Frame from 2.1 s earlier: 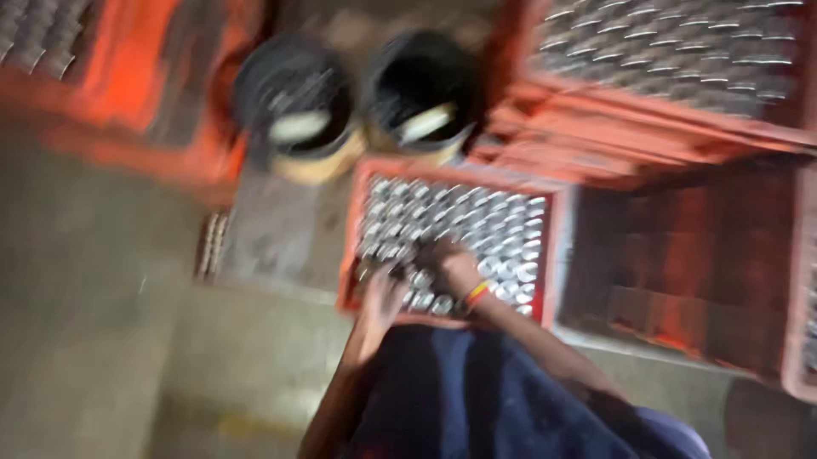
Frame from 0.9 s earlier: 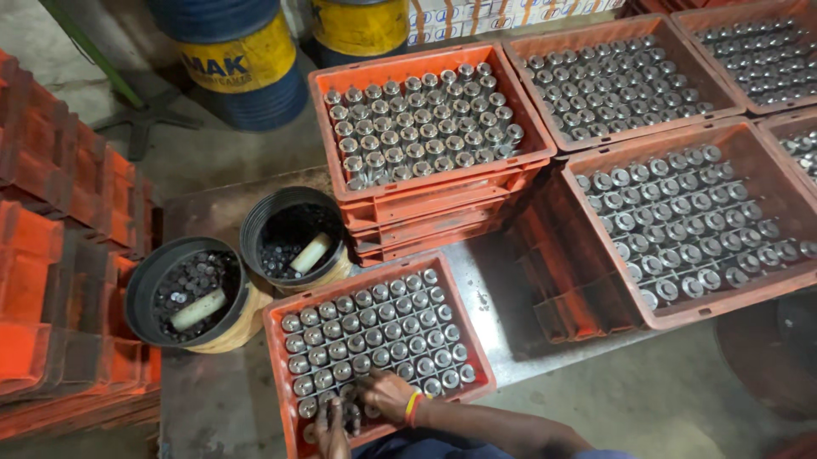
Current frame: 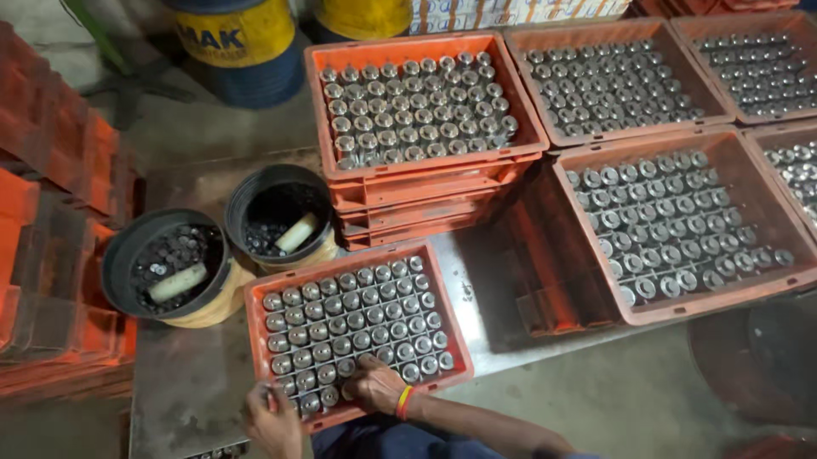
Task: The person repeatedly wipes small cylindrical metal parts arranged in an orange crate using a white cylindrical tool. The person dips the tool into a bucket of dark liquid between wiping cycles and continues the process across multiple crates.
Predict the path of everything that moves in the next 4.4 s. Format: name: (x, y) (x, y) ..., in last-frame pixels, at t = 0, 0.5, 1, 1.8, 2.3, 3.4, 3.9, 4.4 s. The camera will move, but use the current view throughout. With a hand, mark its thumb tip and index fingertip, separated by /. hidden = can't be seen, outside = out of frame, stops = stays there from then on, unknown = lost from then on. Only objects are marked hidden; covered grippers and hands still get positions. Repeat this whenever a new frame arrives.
left hand: (280, 386)/(264, 386) (273, 353)/(261, 362) (270, 339)/(261, 346) (272, 334)/(270, 334) (276, 321)/(273, 322) (273, 329)/(268, 329) (272, 333)/(270, 332) (274, 337)/(274, 340)
right hand: (355, 401)/(354, 398) (343, 406)/(344, 400) (422, 305)/(444, 285) (429, 290)/(443, 292) stops

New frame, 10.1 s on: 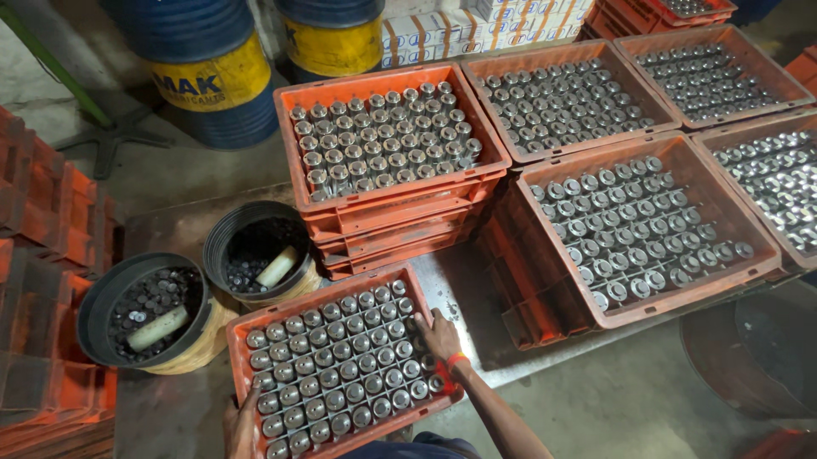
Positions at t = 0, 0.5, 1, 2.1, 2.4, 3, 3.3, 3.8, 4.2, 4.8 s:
left hand: (257, 381)/(257, 382) (257, 383)/(258, 383) (258, 381)/(256, 383) (259, 379)/(254, 380) (259, 379)/(253, 378) (271, 377)/(237, 371) (278, 370)/(240, 358) (256, 241)/(246, 223) (265, 246)/(265, 229) (256, 223)/(255, 216)
right hand: (415, 313)/(430, 313) (415, 314)/(429, 314) (415, 313)/(430, 314) (415, 313)/(430, 317) (415, 312)/(430, 316) (425, 305)/(437, 306) (428, 300)/(443, 298) (419, 304)/(434, 296) (414, 307)/(428, 302) (425, 308)/(438, 300)

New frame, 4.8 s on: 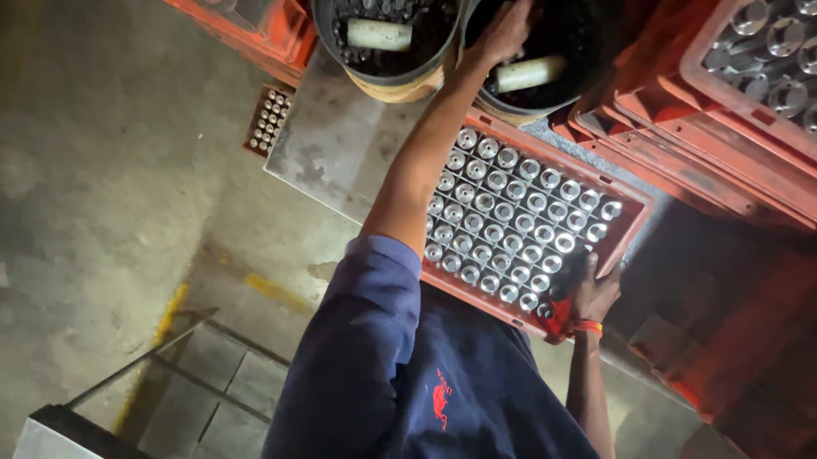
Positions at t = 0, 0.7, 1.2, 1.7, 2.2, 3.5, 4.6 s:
handful of small black parts: hidden (478, 231) (426, 219) (425, 224) (433, 230) (427, 227) (430, 257)
left hand: outside (487, 207)/(509, 190) (426, 199)/(436, 210) (430, 202)/(446, 190) (436, 206)/(445, 210) (427, 205)/(441, 206) (428, 233)/(438, 240)
right hand: (591, 254)/(607, 253) (553, 261)/(569, 249) (495, 180)/(497, 170) (485, 149)/(482, 135) (477, 191)/(477, 182) (473, 201)/(468, 186) (450, 249)/(455, 237)

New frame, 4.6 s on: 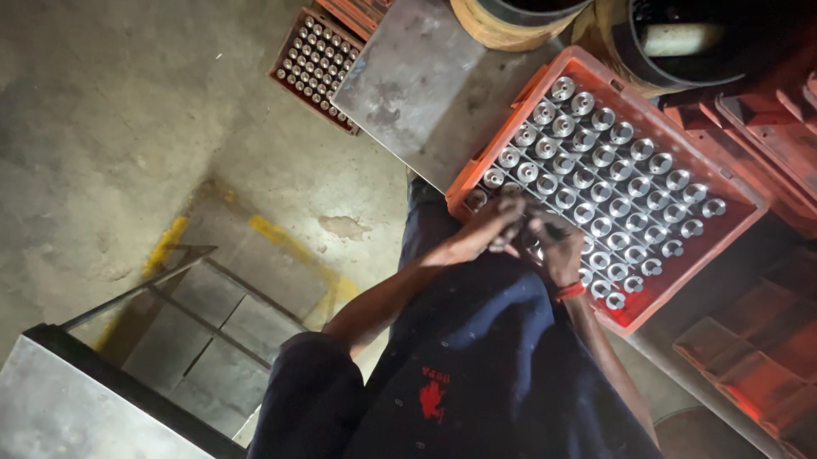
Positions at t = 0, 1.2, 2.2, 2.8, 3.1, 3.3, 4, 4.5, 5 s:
handful of small black parts: (513, 227) (493, 212) (495, 222) (440, 196) (441, 188) (450, 184) hidden hidden hidden
left hand: (518, 201)/(524, 210) (495, 194)/(507, 193) (492, 208)/(502, 185) (444, 175)/(449, 174) (448, 170)/(453, 171) (458, 168)/(462, 169) (527, 165)/(528, 158) (568, 170)/(552, 164) (579, 156)/(567, 148)
right hand: (532, 221)/(536, 210) (509, 231)/(519, 218) (505, 214)/(502, 204) (472, 200)/(475, 193) (551, 178)/(556, 173) (551, 179)/(559, 176) (590, 172)/(597, 164) (573, 179)/(586, 170) (603, 150)/(605, 145)

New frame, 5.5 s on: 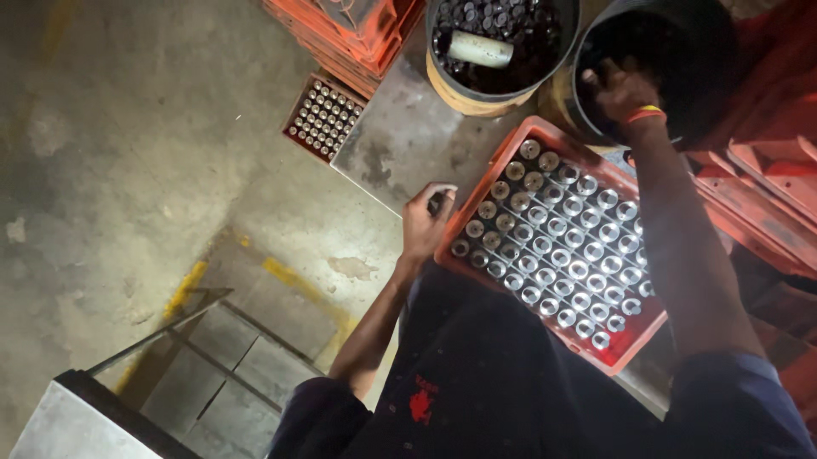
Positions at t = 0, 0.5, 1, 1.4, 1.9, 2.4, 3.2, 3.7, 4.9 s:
handful of small black parts: hidden hidden (507, 246) (461, 246) (472, 238) (461, 238) (467, 243) (475, 237) (472, 235)
left hand: (453, 191)/(452, 187) (464, 200)/(466, 196) (498, 219)/(517, 222) (451, 226)/(468, 232) (465, 220)/(471, 219) (451, 217)/(464, 219) (467, 219)/(475, 221) (480, 217)/(489, 215) (466, 218)/(484, 217)
right hand: (582, 68)/(600, 45) (691, 36)/(687, 49) (493, 235)/(500, 227) (499, 221)/(501, 211) (492, 225)/(492, 208) (500, 204)/(500, 197) (519, 217)/(517, 210) (520, 218)/(521, 206) (517, 202)/(520, 191)

